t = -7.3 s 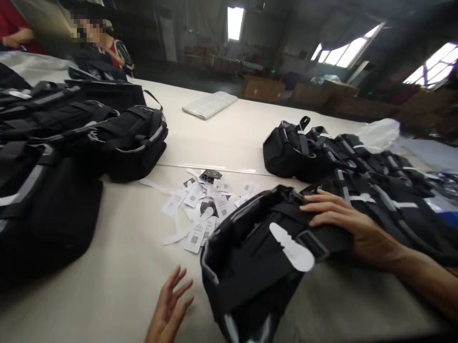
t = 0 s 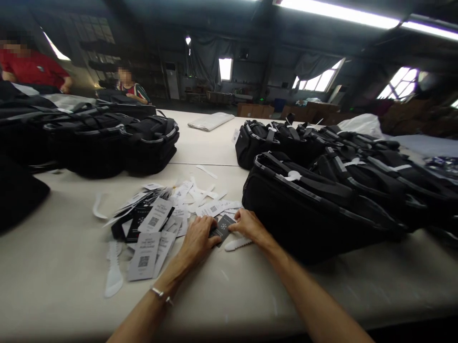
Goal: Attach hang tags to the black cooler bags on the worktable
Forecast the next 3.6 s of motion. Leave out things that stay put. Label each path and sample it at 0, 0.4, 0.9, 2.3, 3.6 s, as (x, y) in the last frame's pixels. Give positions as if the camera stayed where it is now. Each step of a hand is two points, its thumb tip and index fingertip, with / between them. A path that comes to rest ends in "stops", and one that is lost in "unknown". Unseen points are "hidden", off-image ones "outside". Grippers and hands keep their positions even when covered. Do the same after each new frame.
black hang tag: (225, 226) (222, 226) (231, 229) hidden (318, 251)
left hand: (217, 236)/(216, 229) (217, 237)/(216, 228) (207, 215)/(213, 207) (331, 282)/(322, 297) (264, 189)/(269, 184)
right hand: (230, 230)/(235, 222) (222, 218)/(227, 215) (241, 214)/(243, 212) (340, 295)/(314, 264) (293, 193)/(293, 192)

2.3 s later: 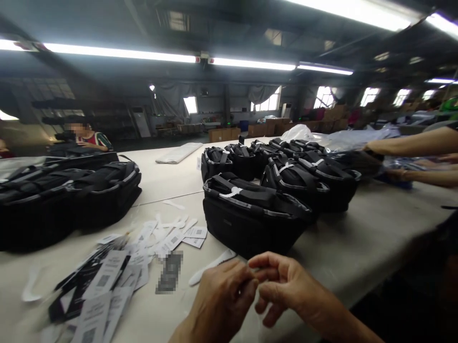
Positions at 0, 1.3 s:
left hand: (257, 281)/(255, 298) (210, 211)/(215, 206)
right hand: (256, 290)/(248, 269) (231, 208)/(232, 208)

